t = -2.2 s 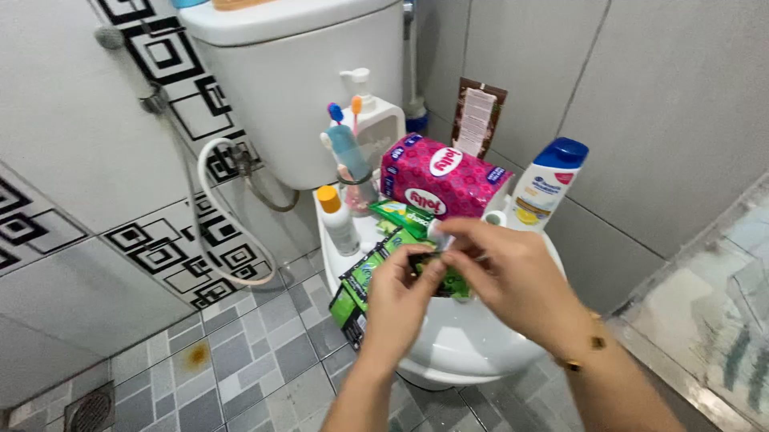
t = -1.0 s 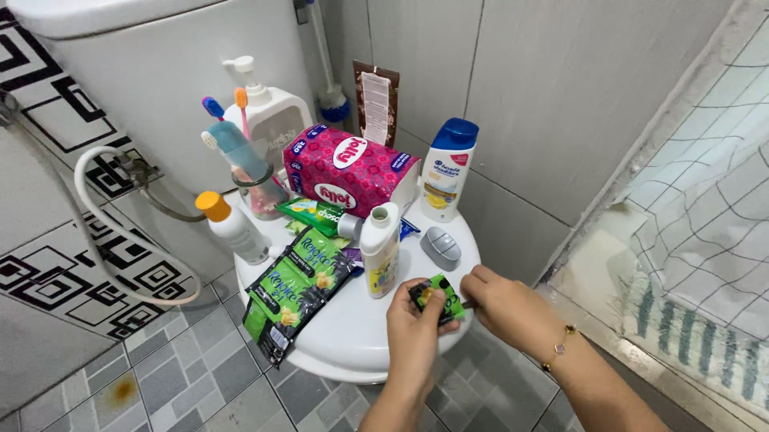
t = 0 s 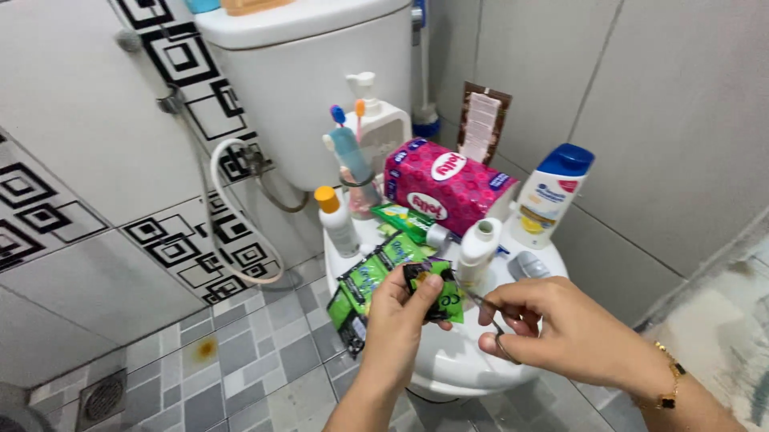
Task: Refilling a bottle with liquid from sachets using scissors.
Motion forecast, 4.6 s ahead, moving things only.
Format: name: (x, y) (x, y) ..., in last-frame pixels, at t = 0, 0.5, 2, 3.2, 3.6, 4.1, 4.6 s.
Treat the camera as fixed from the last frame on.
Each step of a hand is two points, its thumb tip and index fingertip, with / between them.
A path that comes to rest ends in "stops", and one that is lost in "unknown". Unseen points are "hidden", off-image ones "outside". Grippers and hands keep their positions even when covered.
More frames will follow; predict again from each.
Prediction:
small green and black sachet: (434, 289) (390, 291) (398, 295) (489, 177) (481, 180) (473, 184) (474, 185)
small metal scissors: (490, 314) (429, 305) (452, 331) (451, 311) stops
left hand: (435, 277)/(440, 277) (393, 276)/(396, 275) (394, 283)/(403, 280) (462, 155)/(458, 177) (465, 169)/(450, 182) stops
right hand: (477, 343)/(487, 324) (421, 329)/(441, 334) (469, 349)/(475, 340) (513, 166)/(497, 164) (493, 150)/(478, 171) (480, 148)/(489, 169) (478, 150)/(491, 172)

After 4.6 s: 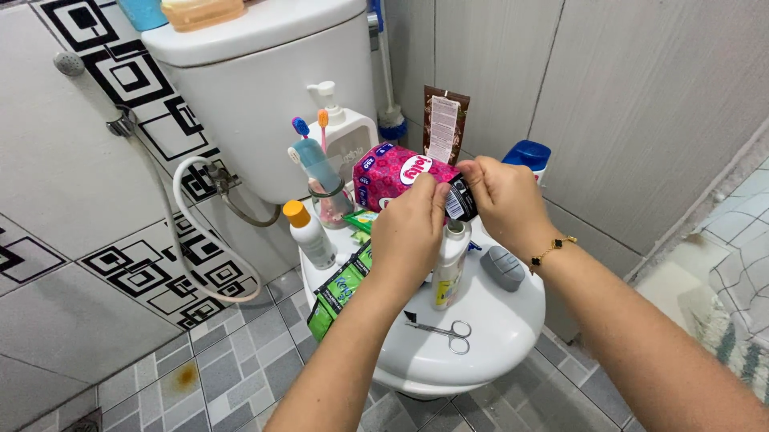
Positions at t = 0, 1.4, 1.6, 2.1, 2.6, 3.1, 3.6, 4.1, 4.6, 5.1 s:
small green and black sachet: (459, 199) (471, 201) (468, 202) (468, 205) (470, 207) (471, 206) (471, 211) (470, 217) (465, 214) (461, 215)
left hand: (446, 186)/(432, 203) (452, 193)/(437, 201) (455, 197)/(438, 206) (455, 197)/(438, 205) (457, 199)/(439, 208) (457, 201)/(440, 208) (458, 206)/(441, 213) (458, 214)/(449, 216) (452, 214)/(441, 216) (446, 217)/(441, 214)
right hand: (461, 164)/(474, 185) (478, 184)/(469, 180) (474, 185)/(468, 182) (476, 196)/(463, 185) (474, 208)/(467, 192) (470, 219)/(465, 200) (466, 216)/(467, 204) (472, 215)/(463, 206) (492, 215)/(477, 210) (471, 219)/(463, 210)

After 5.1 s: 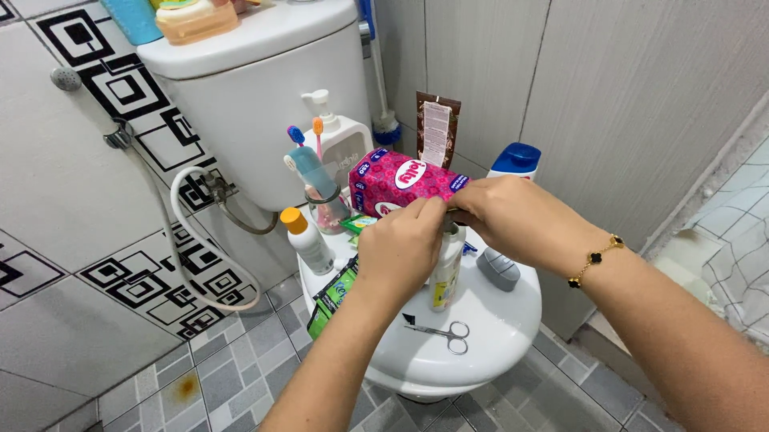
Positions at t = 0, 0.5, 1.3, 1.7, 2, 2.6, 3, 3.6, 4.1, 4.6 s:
small green and black sachet: (454, 217) (452, 218) (454, 218) (456, 221) (455, 225) (452, 230) (484, 224) (495, 239) (463, 232) (452, 206)
left hand: (439, 221)/(434, 217) (434, 222)/(432, 214) (439, 223)/(433, 220) (444, 226)/(435, 224) (460, 237)/(428, 203) (460, 245)/(427, 201) (457, 243)/(425, 198) (476, 257)/(438, 214) (447, 209)/(443, 204) (440, 205)/(433, 202)
right hand: (464, 221)/(455, 213) (473, 222)/(463, 215) (462, 223)/(465, 217) (467, 222)/(464, 217) (471, 226)/(466, 221) (481, 240)/(467, 234) (489, 226)/(481, 224) (495, 240)/(477, 242) (457, 221)/(463, 214) (466, 201)/(464, 191)

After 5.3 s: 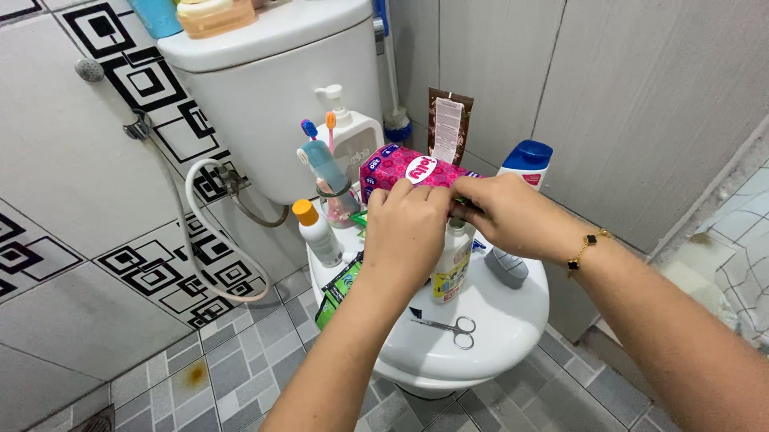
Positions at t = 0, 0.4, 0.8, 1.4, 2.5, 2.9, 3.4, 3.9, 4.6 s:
small green and black sachet: (461, 206) (460, 215) (470, 224) (505, 285) (766, 352) outside hidden hidden hidden
white bottle with yellow cartoon label: (452, 263) (455, 263) (455, 260) (464, 276) (715, 320) outside outside outside (498, 303)
strip of green and black sachets: (340, 289) (340, 289) (340, 289) (340, 289) (340, 289) (340, 289) (340, 289) (340, 289) (393, 338)
left hand: (439, 211)/(441, 210) (459, 245)/(442, 199) (463, 252)/(436, 202) (485, 302)/(452, 231) (729, 365)/(694, 275) outside outside outside (392, 335)/(380, 307)
right hand: (453, 215)/(451, 202) (459, 218)/(456, 206) (470, 234)/(468, 220) (489, 285)/(486, 279) outside/(768, 320) outside outside outside (490, 333)/(501, 284)

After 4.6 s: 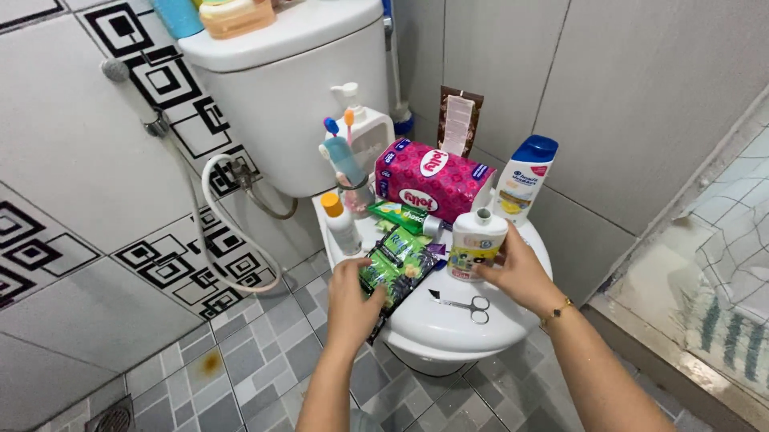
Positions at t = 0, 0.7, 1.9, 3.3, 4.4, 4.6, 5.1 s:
small metal scissors: (467, 307) (431, 278) (396, 279) (408, 273) (397, 267) stops
white bottle with yellow cartoon label: (477, 246) (443, 215) stops
strip of green and black sachets: (394, 270) (366, 256) (358, 249) (352, 247) (353, 250) (352, 250) (358, 256)
left hand: (382, 286)/(369, 261) (334, 284)/(311, 277) (360, 257)/(352, 245) (367, 259)/(355, 240) (370, 265)/(362, 248) (369, 264)/(361, 247) (358, 254)/(361, 250)
right hand: (473, 272)/(479, 227) (455, 293)/(434, 277) (403, 302)/(399, 280) (402, 275)/(399, 288) (391, 270)/(387, 283) stops

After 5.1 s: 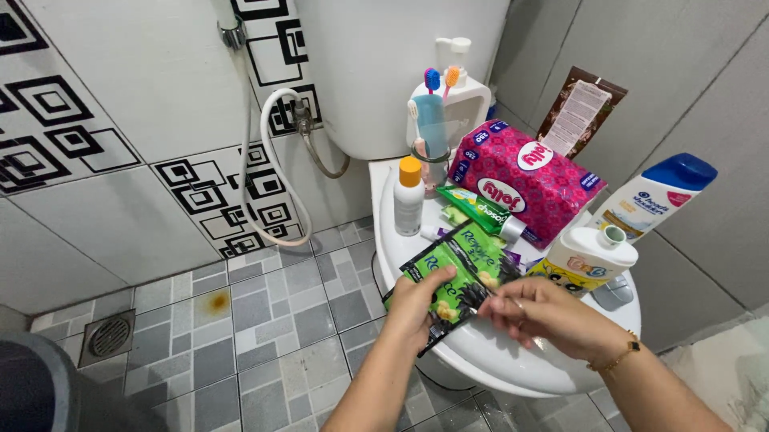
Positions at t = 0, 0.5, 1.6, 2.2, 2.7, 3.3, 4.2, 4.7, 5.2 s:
small metal scissors: (502, 300) (504, 304) (488, 289) (484, 279) (478, 275) (477, 277) (473, 264) (472, 263) (456, 236)
strip of green and black sachets: (457, 276) (457, 275) (452, 275) (450, 272) (449, 267) (452, 269) (455, 271) (456, 269) (423, 287)
left hand: (449, 270)/(450, 264) (451, 272)/(452, 265) (455, 279)/(459, 274) (448, 274)/(451, 273) (444, 265)/(443, 267) (447, 269)/(446, 274) (453, 277)/(455, 275) (458, 278)/(457, 275) (416, 271)/(424, 262)
right hand: (495, 302)/(484, 319) (496, 302)/(485, 325) (476, 288)/(471, 306) (472, 279)/(474, 298) (470, 277)/(470, 294) (470, 277)/(474, 291) (463, 269)/(482, 281) (464, 270)/(466, 277) (469, 273)/(465, 267)

